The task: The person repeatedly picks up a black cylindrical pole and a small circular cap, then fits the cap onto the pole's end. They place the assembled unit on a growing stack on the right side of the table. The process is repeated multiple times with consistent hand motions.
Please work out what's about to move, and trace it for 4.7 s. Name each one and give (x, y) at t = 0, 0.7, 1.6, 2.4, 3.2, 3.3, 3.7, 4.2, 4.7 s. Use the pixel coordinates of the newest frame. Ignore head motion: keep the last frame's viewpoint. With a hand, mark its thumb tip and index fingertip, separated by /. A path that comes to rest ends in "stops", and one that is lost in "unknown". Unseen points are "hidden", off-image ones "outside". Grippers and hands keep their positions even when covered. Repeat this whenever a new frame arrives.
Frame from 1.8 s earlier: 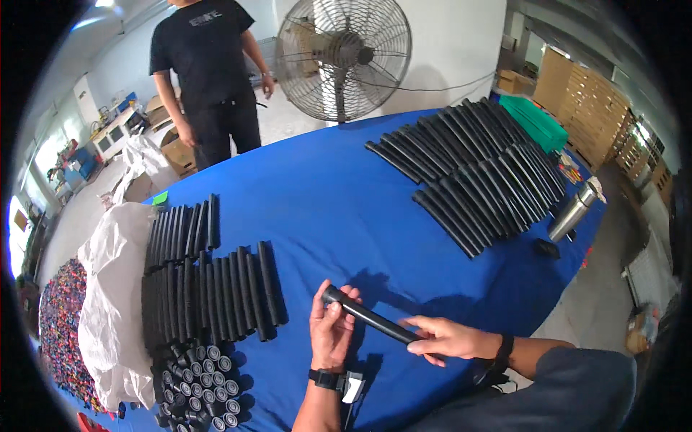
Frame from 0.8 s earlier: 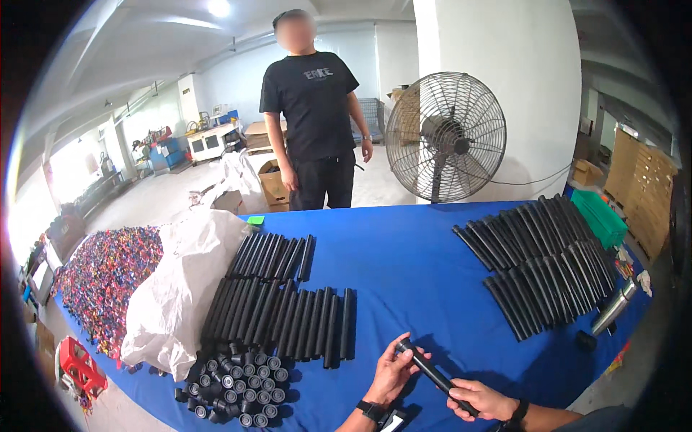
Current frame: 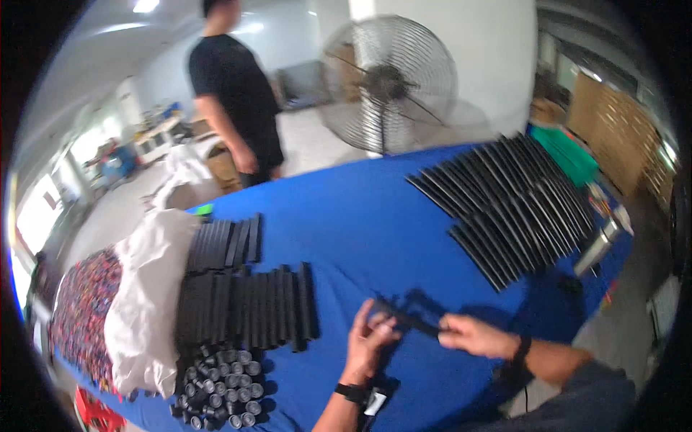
black pole with cap: (419, 323) (492, 174) (493, 168) hidden hidden hidden hidden hidden hidden
black cylindrical pole: (306, 300) (306, 300) (306, 300) (306, 300) (415, 309) (423, 318) (421, 319) (425, 319) (435, 311)
small black round cap: hidden hidden hidden (236, 422) (236, 422) (236, 422) (232, 421) (231, 425) (385, 333)
left hand: (387, 326)/(372, 303) (388, 333)/(385, 320) (392, 332)/(392, 322) (423, 349)/(420, 361) (416, 347)/(414, 353) (399, 347)/(397, 348) (240, 429)/(224, 410) (245, 425)/(227, 418) (382, 313)/(391, 309)
right hand: (442, 337)/(447, 337) (488, 175)/(496, 170) (489, 178)/(497, 172) (329, 306)/(318, 295) (415, 315)/(416, 308) (423, 323)/(424, 317) (422, 324)/(423, 319) (423, 328)/(422, 321) (446, 328)/(440, 308)

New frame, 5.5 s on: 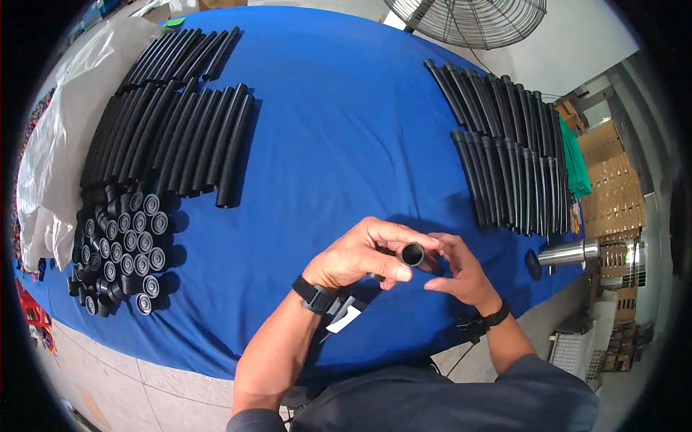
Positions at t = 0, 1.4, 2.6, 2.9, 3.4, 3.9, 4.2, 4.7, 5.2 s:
black cylindrical pole: (422, 259) (416, 233) (427, 237) (415, 248) (376, 255) (369, 253) (371, 247) (362, 257) (364, 254)
small black round cap: (378, 273) (377, 263) (368, 216) (342, 201) (333, 198) (332, 202) (338, 195) (322, 211) (318, 199)
left hand: (408, 278)/(431, 243) (402, 247)/(423, 215) (351, 181)/(379, 201) (318, 174)/(352, 183) (305, 172)/(342, 180) (327, 172)/(339, 188) (330, 170)/(346, 181) (310, 171)/(328, 186) (307, 164)/(322, 178)
right hand: (426, 281)/(428, 238) (443, 212)/(424, 222) (440, 249)/(432, 252) (431, 268)/(416, 263) (398, 281)/(381, 273) (387, 284)/(377, 260) (394, 276)/(391, 248) (379, 296)/(369, 283) (376, 292)/(377, 256)

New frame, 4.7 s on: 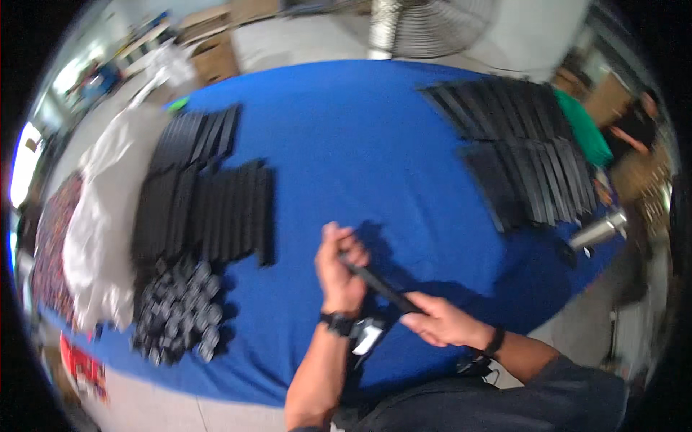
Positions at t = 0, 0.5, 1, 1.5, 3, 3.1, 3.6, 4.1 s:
black cylindrical pole: (384, 289) (385, 286) (384, 289) (383, 290) (407, 272) (411, 275) (421, 285) (422, 296)
small black round cap: (344, 257) (338, 247) (342, 249) (345, 246) (375, 209) (376, 213) (377, 234) (385, 251)
left hand: (327, 225)/(345, 234) (323, 220)/(339, 229) (325, 220)/(339, 232) (340, 220)/(341, 215) (378, 210)/(373, 202) (382, 212)/(377, 203) (399, 229)/(388, 226) (407, 240)/(400, 258)
right hand: (406, 320)/(398, 310) (403, 317)/(400, 286) (397, 316)/(397, 318) (396, 313)/(382, 302) (423, 296)/(409, 288) (425, 295)/(406, 284) (446, 296)/(428, 289) (448, 318)/(426, 311)

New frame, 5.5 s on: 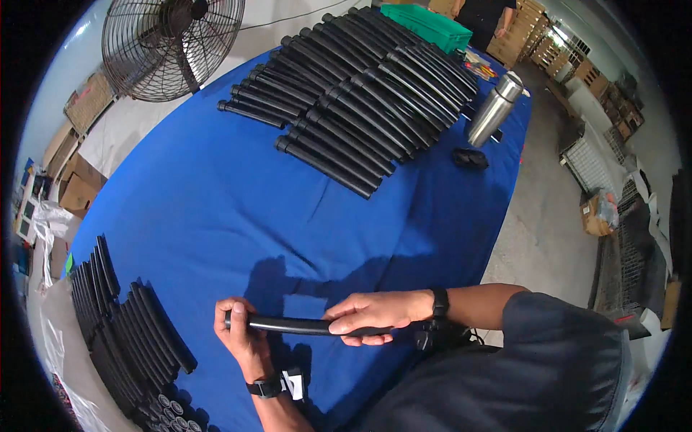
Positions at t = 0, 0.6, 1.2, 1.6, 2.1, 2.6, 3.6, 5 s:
black cylindrical pole: (307, 326) (303, 328) (243, 129) (245, 117) (248, 115) (246, 127) stops
small black round cap: (232, 320) (233, 318) (207, 120) (220, 109) (227, 110) (219, 114) stops
left hand: (236, 301)/(238, 309) (240, 302)/(239, 310) (233, 299)/(250, 280) (248, 301)/(257, 284) (251, 293)/(258, 281) (232, 301)/(240, 290) (233, 312)/(239, 302) (237, 310)/(244, 305)
right hand: (332, 331)/(329, 340) (335, 338)/(348, 334) (254, 142)/(263, 132) (257, 129)/(262, 121) (247, 125)/(260, 116) (502, 183)/(507, 183) (481, 129)/(479, 117) (420, 249)/(431, 240)

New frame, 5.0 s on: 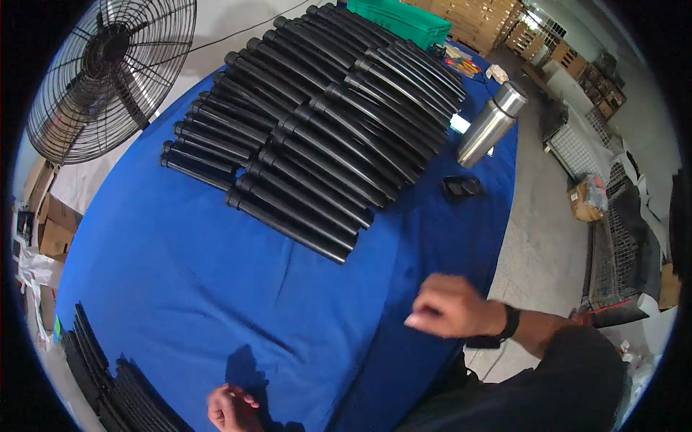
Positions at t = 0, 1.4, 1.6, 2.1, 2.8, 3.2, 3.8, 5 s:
black cylindrical pole: (156, 406) (156, 406) (156, 406) (170, 408) (234, 364) (235, 364) (232, 370) (233, 356)
small black round cap: hidden outside outside outside outside outside hidden (171, 399)
left hand: (221, 396)/(227, 388) outside outside/(184, 430) (205, 422)/(187, 418) outside outside outside (159, 389)/(167, 382)
right hand: (410, 322)/(422, 310) (228, 304)/(223, 314) (232, 302)/(227, 314) (227, 349)/(221, 352) (238, 374)/(230, 373) (239, 375)/(231, 374) (240, 379)/(231, 373) (249, 372)/(247, 366)

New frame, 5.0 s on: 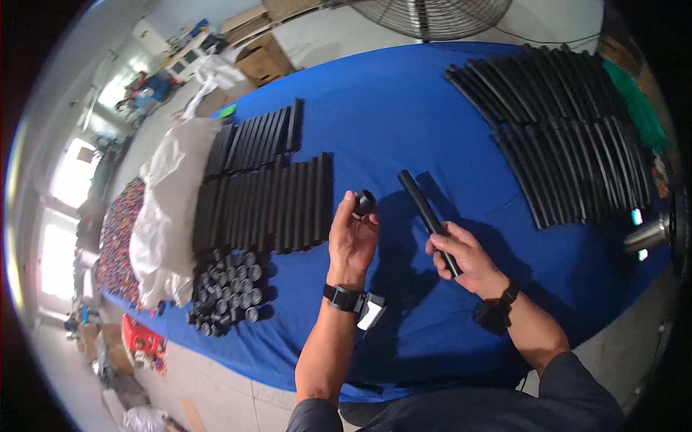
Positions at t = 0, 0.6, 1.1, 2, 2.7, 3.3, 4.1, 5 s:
black cylindrical pole: (430, 222) (454, 287) (447, 285) (494, 233) (446, 279) (443, 271) (436, 276) (450, 264)
small black round cap: (363, 203) (426, 307) (431, 305) (442, 298) (427, 297) (429, 285) (429, 300) (396, 242)
left hand: (343, 196)/(356, 196) (443, 298)/(471, 269) (442, 298)/(472, 271) (464, 284)/(477, 258) (440, 284)/(462, 267) (435, 249)/(464, 248) (437, 285)/(468, 260) (377, 215)/(399, 228)
right hand: (437, 239)/(433, 236) (485, 308)/(501, 283) (492, 312)/(495, 288) (507, 235)/(508, 216) (483, 299)/(492, 279) (483, 296)/(467, 279) (485, 290)/(483, 269) (484, 298)/(480, 272)

